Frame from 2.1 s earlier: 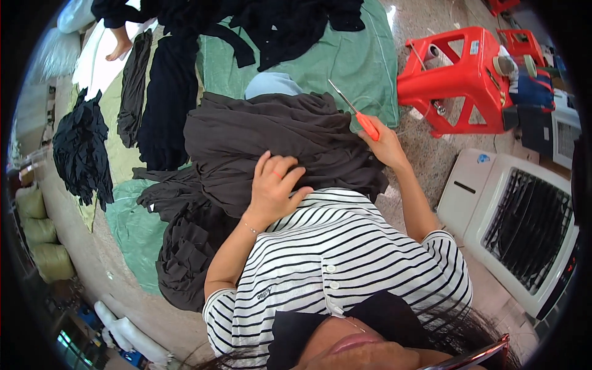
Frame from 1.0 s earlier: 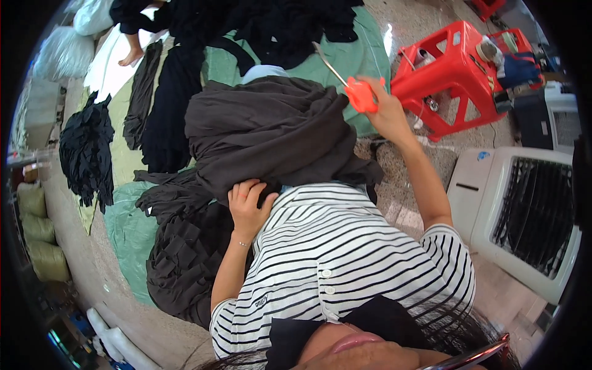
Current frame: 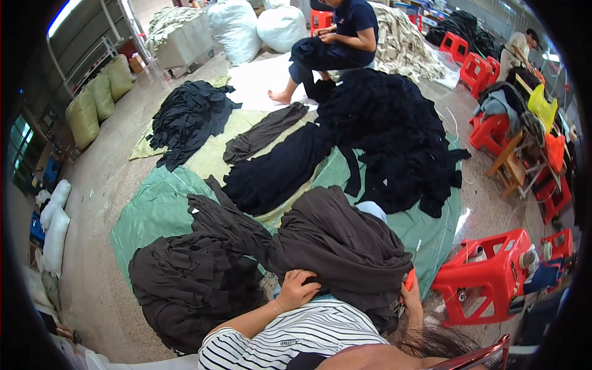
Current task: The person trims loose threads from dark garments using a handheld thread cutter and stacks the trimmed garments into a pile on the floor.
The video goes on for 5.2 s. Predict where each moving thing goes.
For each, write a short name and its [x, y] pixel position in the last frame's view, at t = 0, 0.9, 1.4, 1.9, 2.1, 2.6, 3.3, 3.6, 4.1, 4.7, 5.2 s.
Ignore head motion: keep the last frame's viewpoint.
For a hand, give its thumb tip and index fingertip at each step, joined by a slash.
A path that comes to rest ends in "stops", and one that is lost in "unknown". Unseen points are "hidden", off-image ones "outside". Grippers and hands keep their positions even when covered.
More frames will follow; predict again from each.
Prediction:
orange-handled thread cutter: [410, 278] [442, 269] [554, 210] [510, 216] [423, 281] [411, 273] [393, 276] [408, 271] [414, 270] [422, 278] [425, 297]
dark grey-brown garment: [347, 276] [349, 276] [348, 210] [312, 212] [330, 255] [341, 262] [339, 256] [345, 255] [345, 259] [344, 263] [336, 265]
left hand: [316, 290]/[319, 285] [289, 259]/[285, 252] unknown
right hand: [399, 283]/[406, 270] [424, 275]/[437, 259] [530, 197]/[544, 175] [478, 214]/[494, 195] [413, 284]/[429, 268] [404, 281]/[418, 263] [387, 281]/[399, 278] [399, 276]/[411, 271] [407, 273]/[417, 272] [413, 281]/[421, 280] [414, 300]/[426, 294]

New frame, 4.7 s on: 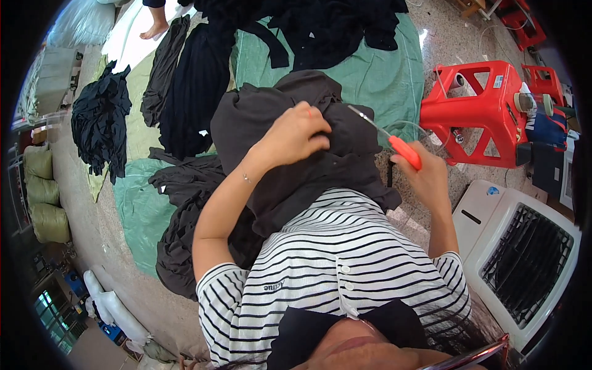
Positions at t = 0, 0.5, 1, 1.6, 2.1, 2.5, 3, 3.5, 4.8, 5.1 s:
orange-handled thread cutter: [402, 150] [414, 180] [376, 186] [399, 194] [443, 162] [427, 137] [433, 112] [418, 94] [387, 185] [420, 167]
dark grey-brown garment: [301, 168] [297, 169] [297, 165] [299, 164] [305, 161] [270, 140] [180, 137] [103, 219] [183, 175] [183, 175]
left hand: [323, 138]/[324, 124] [326, 158]/[327, 147] [329, 144]/[325, 143] [334, 145]/[330, 148] [311, 163]/[313, 144] [255, 86]/[248, 63] [75, 138]/[81, 128] [58, 230]/[56, 226] [275, 202]/[275, 190] [236, 198]/[233, 190]
right hand: [392, 159]/[402, 150] [401, 188]/[413, 174] [372, 197]/[388, 189] [393, 202]/[411, 199] [433, 163]/[439, 157] [421, 140]/[425, 138] [426, 118]/[430, 110] [406, 97]/[413, 89] [377, 196]/[384, 169] [405, 174]/[416, 152]

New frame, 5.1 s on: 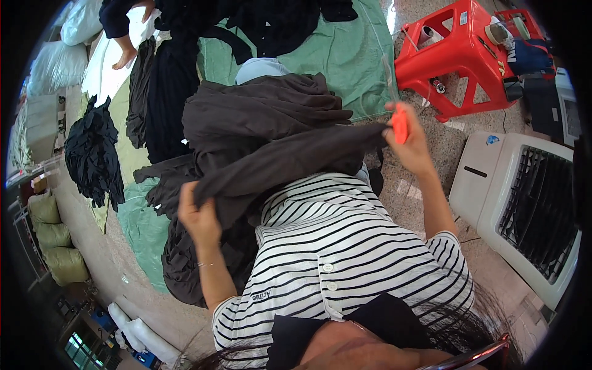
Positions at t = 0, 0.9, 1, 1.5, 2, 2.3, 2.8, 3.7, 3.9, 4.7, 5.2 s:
orange-handled thread cutter: [399, 124] [331, 66] [335, 86] [327, 119] [352, 96] [351, 100] [352, 92] [354, 76] [340, 116] [382, 120] [374, 126]
dark grey-brown garment: [287, 162] [166, 128] [175, 119] [176, 106] [213, 105] [216, 86] [212, 107] [229, 133] [201, 127] [225, 120] [229, 119]
left hand: [208, 192]/[203, 185] [252, 109]/[252, 99] [261, 113]/[262, 100] [261, 110]/[260, 104] [282, 88]/[287, 79] [279, 89]/[281, 82] [272, 83]/[278, 78] [278, 98]/[268, 101] [276, 99]/[268, 101] [302, 103]/[297, 107] [299, 92]/[299, 101]
right hand: [385, 135]/[391, 108] [329, 78]/[326, 42] [333, 99]/[330, 61] [325, 131]/[342, 117] [345, 106]/[365, 98] [344, 109]/[366, 103] [348, 99]/[369, 94] [360, 87]/[358, 68] [335, 128]/[349, 109] [369, 130]/[390, 118] [365, 136]/[387, 127]

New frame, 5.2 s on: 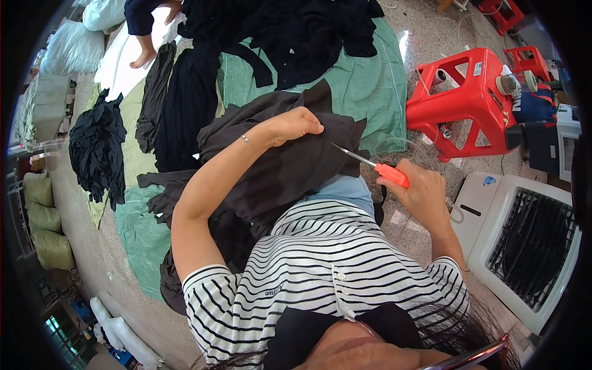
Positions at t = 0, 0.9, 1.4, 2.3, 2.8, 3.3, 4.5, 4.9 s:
orange-handled thread cutter: [390, 174] [411, 139] [405, 100] [389, 124] [363, 162] [459, 110] [372, 144] [359, 157]
dark grey-brown garment: [282, 166] [240, 152] [118, 207] [170, 199] stops
dark grey-brown garment: hidden hidden [280, 144] [280, 144] [297, 147] [317, 130] [270, 143] [273, 142]
left hand: [323, 131]/[322, 139] [282, 83]/[278, 75] [31, 257]/[29, 256] [223, 180]/[210, 173] [269, 148]/[272, 141] [243, 174]/[234, 149] [286, 141]/[287, 130] [297, 140]/[297, 134]
right hand: [382, 182]/[401, 176] [400, 139]/[406, 133] [397, 104]/[406, 95] [379, 131]/[386, 119] [350, 175]/[368, 142] [436, 101]/[470, 75] [368, 154]/[370, 120] [357, 168]/[375, 154]

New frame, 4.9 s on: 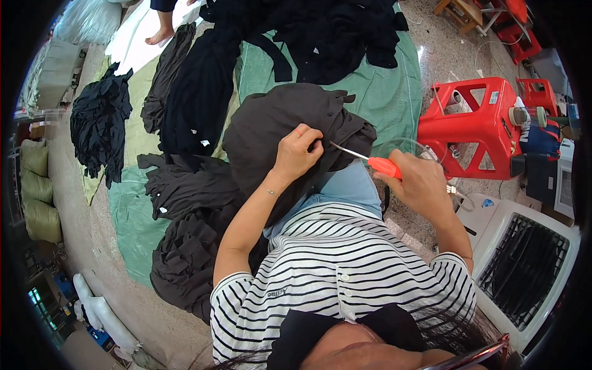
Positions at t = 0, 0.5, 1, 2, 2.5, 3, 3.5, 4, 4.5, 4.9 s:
orange-handled thread cutter: [382, 166] [377, 160] [387, 147] [393, 140] [405, 152] [387, 189] [401, 175] [394, 176] [402, 165] [392, 166]
dark grey-brown garment: [291, 139] [292, 134] [297, 141] [275, 149] [279, 145] [295, 165] [305, 164] [309, 157] [314, 153] [320, 151]
left hand: [317, 140]/[319, 134] [318, 138]/[320, 134] [328, 119]/[329, 116] [332, 122]/[332, 118] [325, 157]/[328, 140] [328, 130]/[323, 130] [338, 143]/[334, 123] [332, 114]/[332, 124] [331, 111]/[330, 120] [329, 109]/[327, 119]
right hand: [379, 177]/[397, 165] [374, 169]/[395, 162] [381, 155]/[402, 151] [387, 147]/[405, 144] [397, 155]/[408, 153] [379, 192]/[396, 189] [391, 181]/[406, 181] [387, 180]/[402, 179] [388, 171]/[403, 172] [383, 169]/[398, 170]

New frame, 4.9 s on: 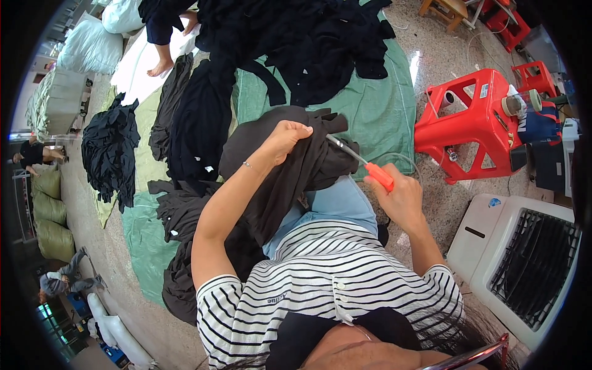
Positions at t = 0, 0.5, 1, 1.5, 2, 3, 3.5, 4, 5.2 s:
orange-handled thread cutter: [377, 175] [408, 162] [420, 124] [402, 122] [365, 147] [540, 143] [372, 62] [371, 169] [374, 157]
dark grey-brown garment: [289, 168] [280, 165] [153, 203] [179, 221] [186, 213] stops
dark grey-brown garment: hidden hidden [280, 167] [280, 167] [302, 160] [347, 138] [302, 171] [299, 183] [307, 177]
left hand: [314, 127]/[313, 137] [311, 105]/[307, 100] [46, 243]/[44, 238] [131, 231]/[128, 231] [297, 179]/[293, 157] [269, 174]/[263, 160] [233, 178]/[225, 169] [310, 144]/[314, 132] [321, 123]/[322, 119]
right hand: [368, 179]/[384, 178] [399, 162]/[405, 158] [404, 124]/[410, 117] [392, 126]/[400, 115] [355, 166]/[362, 133] [515, 121]/[531, 103] [366, 76]/[372, 47] [364, 179]/[372, 158] [367, 160]/[378, 159]

